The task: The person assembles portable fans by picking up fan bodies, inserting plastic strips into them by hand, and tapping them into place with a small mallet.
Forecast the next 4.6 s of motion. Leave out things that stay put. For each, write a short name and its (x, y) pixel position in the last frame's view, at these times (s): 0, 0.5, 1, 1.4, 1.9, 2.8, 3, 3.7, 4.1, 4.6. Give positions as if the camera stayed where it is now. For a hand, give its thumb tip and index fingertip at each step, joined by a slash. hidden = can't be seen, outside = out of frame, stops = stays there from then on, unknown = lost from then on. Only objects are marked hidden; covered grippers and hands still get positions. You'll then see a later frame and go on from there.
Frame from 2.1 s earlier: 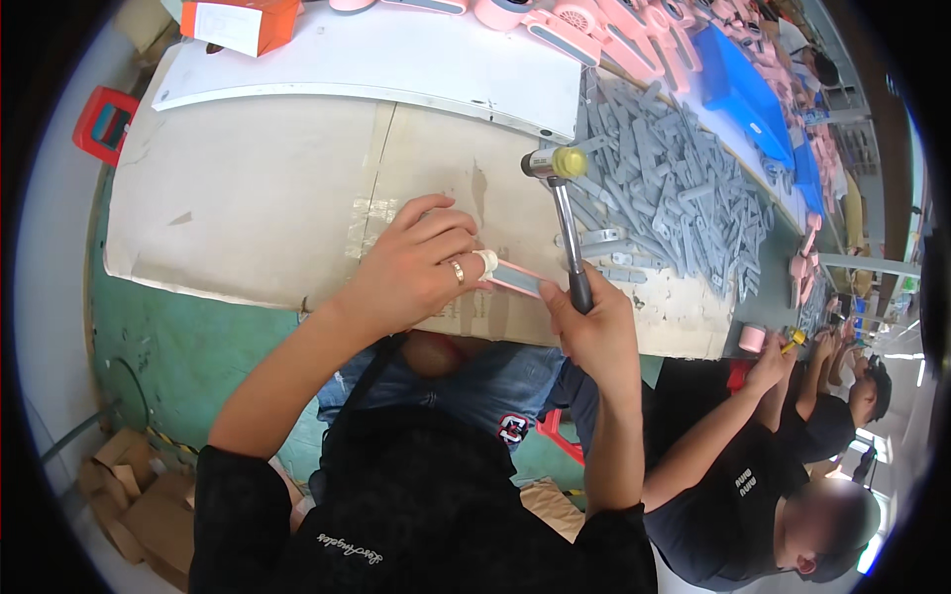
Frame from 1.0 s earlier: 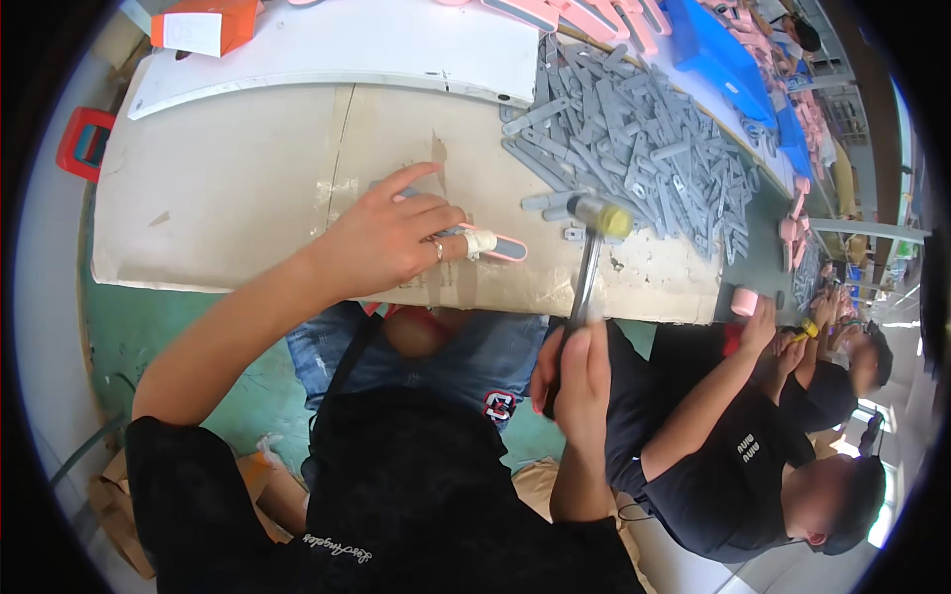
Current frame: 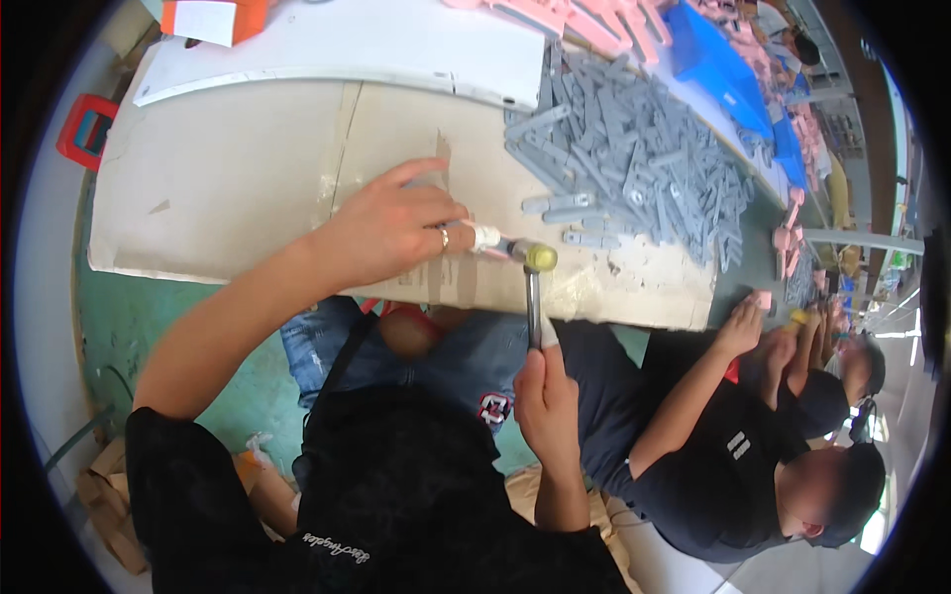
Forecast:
small mallet with yellow tip: (535, 309) (570, 297) (565, 291) (525, 271) (481, 275) (558, 243) (559, 254) (518, 257) (598, 305) (684, 282)
pink portable fan: (478, 239) (490, 220) (480, 199) (481, 202) (475, 206) (391, 20) outside hidden hidden hidden
pink portable fan: hidden hidden hidden hidden hidden hidden hidden (793, 226) (793, 226) (701, 196)
pink portable fan: hidden hidden hidden hidden hidden hidden hidden (801, 209) (801, 209) (714, 179)
left hand: (448, 238)/(472, 236) (438, 235)/(456, 222) (425, 234)/(433, 214) (425, 238)/(436, 216) (429, 234)/(402, 158) (325, 72)/(306, 47) outside (589, 48)/(609, 28) (671, 177)/(700, 135) (673, 211)/(694, 163)
right hand: (536, 355)/(534, 328) (554, 358)/(563, 312) (533, 366)/(564, 313) (511, 346)/(543, 300) (489, 355)/(510, 304) (530, 278)/(541, 297) (527, 282)/(535, 298) (512, 287)/(519, 294) (565, 300)/(560, 299) (657, 277)/(638, 288)

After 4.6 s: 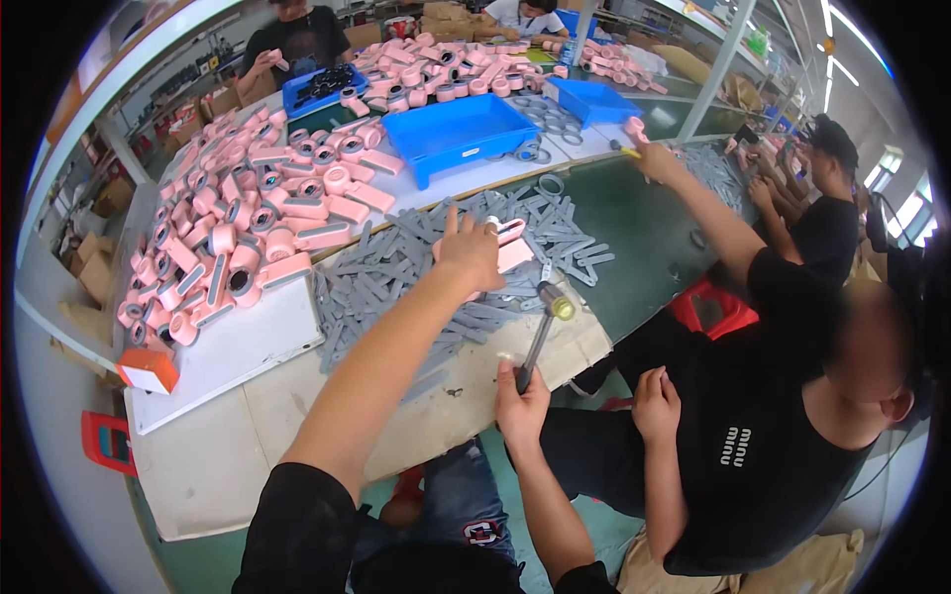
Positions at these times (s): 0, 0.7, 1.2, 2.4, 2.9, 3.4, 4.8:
small mallet with yellow tip: (538, 339) (534, 335) (541, 328) (351, 392) (373, 385) (345, 433) (506, 356)
pink portable fan: (501, 257) (427, 219) (239, 365) (301, 455) (319, 449) (310, 454) (311, 453)
pink portable fan: (498, 233) (420, 193) (239, 344) (235, 411) stops
left hand: (498, 287)/(486, 232) (412, 253)/(412, 185) (244, 383)/(245, 326) (313, 469)/(289, 453) (339, 460)/(324, 452) (337, 464)/(322, 454) (414, 406)/(413, 393)
right hand: (505, 360)/(504, 379) (508, 364)/(509, 385) (514, 359)/(515, 368) (350, 449)/(349, 427) (356, 434)/(358, 426) (368, 456)/(362, 442) (473, 392)/(468, 392)

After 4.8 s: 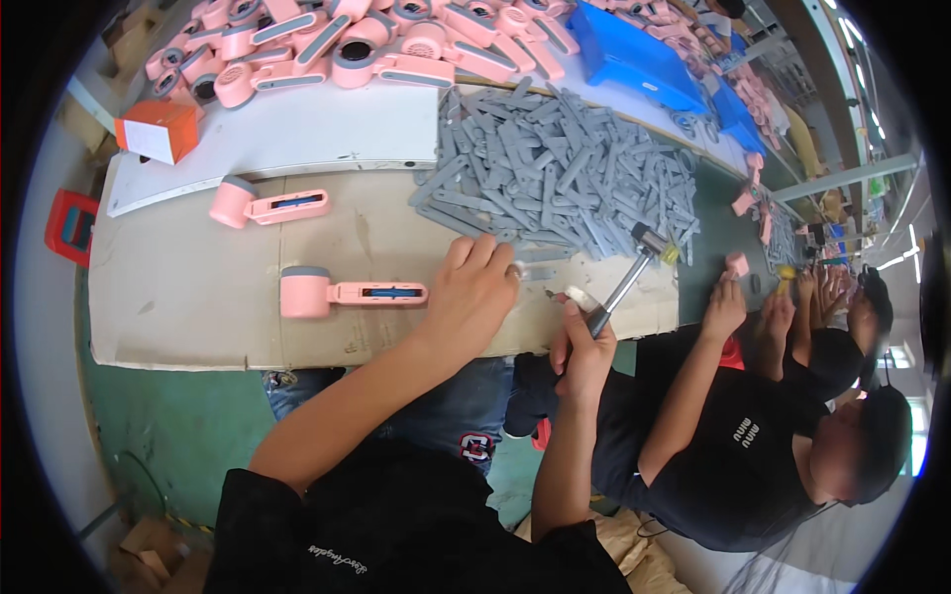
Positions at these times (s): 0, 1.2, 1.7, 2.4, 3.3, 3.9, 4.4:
small mallet with yellow tip: (624, 285) (446, 246) (431, 241) (447, 247) (492, 343) (476, 336) (507, 332)
pink portable fan: (348, 293) (365, 294) (380, 297) (379, 292) (387, 290) (389, 292) (424, 272)
gray plastic strip: hidden (390, 293) (397, 295) (401, 295) (411, 291) (410, 295) (398, 277)
left hand: (509, 287)/(513, 272) (370, 310)/(345, 271) (363, 309)/(353, 304) (361, 309)/(376, 301) (366, 305)/(376, 296) (365, 303)/(376, 292) (367, 299)/(382, 270)
right hand: (573, 302)/(562, 299) (425, 293)/(438, 300) (416, 291)/(428, 301) (415, 281)/(409, 292) (484, 401)/(491, 364) (477, 390)/(483, 377) (500, 394)/(507, 352)

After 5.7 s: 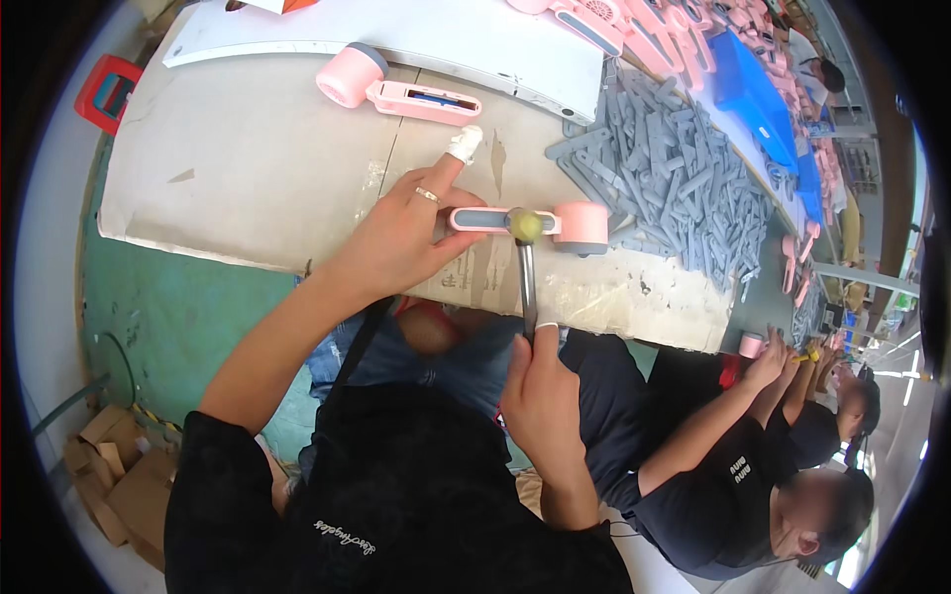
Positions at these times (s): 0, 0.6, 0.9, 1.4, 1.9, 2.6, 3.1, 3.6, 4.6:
small mallet with yellow tip: (528, 282) (540, 280) (619, 289) (603, 242) (613, 269) (605, 292) (585, 258) (571, 250) (677, 275)
pink portable fan: (535, 224) (539, 215) (547, 211) (563, 217) (578, 169) (567, 57) outside hidden hidden
gray plastic strip: (493, 220) (493, 209) (529, 228) (545, 233) (558, 212) (542, 99) hidden hidden hidden
left hand: (476, 236)/(474, 145) (473, 231)/(458, 139) (496, 195)/(499, 212) (497, 219)/(522, 236) (508, 215)/(532, 215) (485, 96)/(503, 95) outside outside (593, 236)/(581, 217)
right hand: (516, 349)/(541, 308) (525, 353)/(542, 307) (553, 329)/(556, 329) (519, 280)/(536, 302) (508, 306)/(513, 306) (549, 314)/(559, 330) (559, 278)/(562, 286) (552, 273)/(556, 284) (638, 278)/(626, 284)

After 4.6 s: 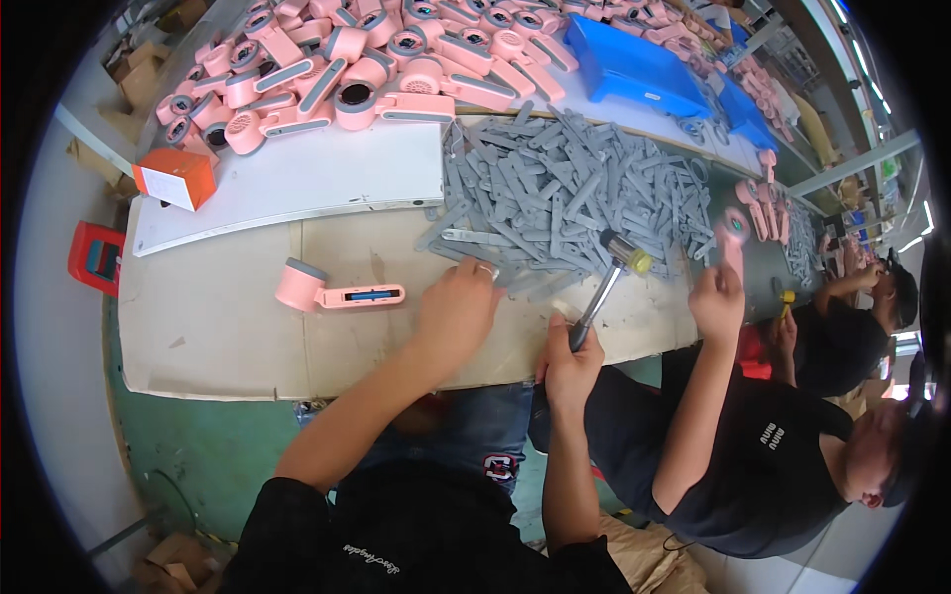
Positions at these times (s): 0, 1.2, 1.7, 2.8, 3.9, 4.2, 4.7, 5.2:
small mallet with yellow tip: (600, 294) (508, 277) (449, 265) (446, 269) (465, 353) (503, 351) (481, 340) (490, 334)
pink portable fan: (336, 293) (384, 303) (376, 305) (384, 303) (390, 300) (427, 302) (435, 286) (438, 291)
gray plastic strip: hidden (436, 308) (394, 306) (400, 311) (408, 309) (410, 354) (409, 300) (411, 302)
left hand: (502, 294)/(487, 282) (383, 324)/(377, 296) (372, 322)/(363, 295) (365, 317)/(381, 312) (373, 309)/(377, 304) (406, 332)/(423, 326) (382, 344)/(389, 320) (381, 343)/(387, 323)
right hand: (559, 314)/(553, 324) (469, 324)/(478, 348) (427, 307)/(444, 324) (418, 301)/(423, 317) (476, 401)/(479, 380) (506, 400)/(492, 382) (491, 393)/(483, 385) (485, 392)/(488, 371)

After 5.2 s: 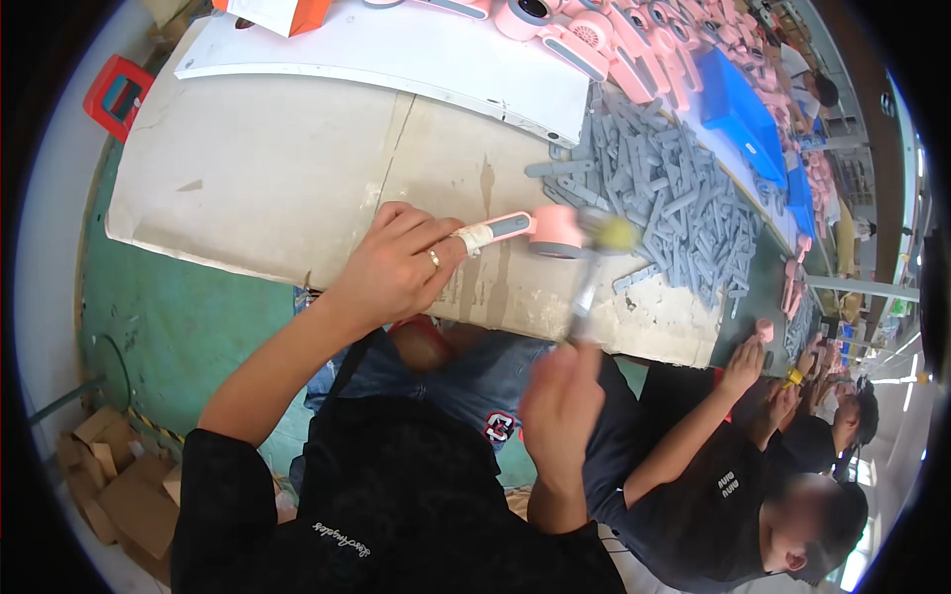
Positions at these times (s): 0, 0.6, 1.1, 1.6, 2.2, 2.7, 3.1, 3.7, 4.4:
small mallet with yellow tip: (585, 290) (502, 282) (594, 263) (579, 257) (545, 243) (565, 239) (624, 248) stops
pink portable fan: (523, 227) (517, 234) (529, 102) outside hidden hidden hidden hidden hidden
gray plastic strip: (504, 227) (475, 235) (488, 97) hidden hidden hidden hidden hidden hidden
pink portable fan: hidden hidden hidden hidden hidden hidden (805, 285) (805, 285) (762, 263)
left hand: (450, 259)/(470, 240) (457, 253)/(441, 181) (451, 129)/(449, 97) outside (533, 73)/(563, 42) (525, 48)/(536, 17) (515, 54)/(519, 24) (534, 58)/(555, 29) (683, 311)/(696, 302)
right hand: (559, 346)/(560, 325) (506, 358)/(527, 310) (563, 311)/(561, 306) (542, 304)/(539, 308) (511, 265)/(517, 248) (541, 296)/(553, 281) (752, 276)/(771, 278) (762, 301)/(768, 291) (731, 281)/(744, 292)

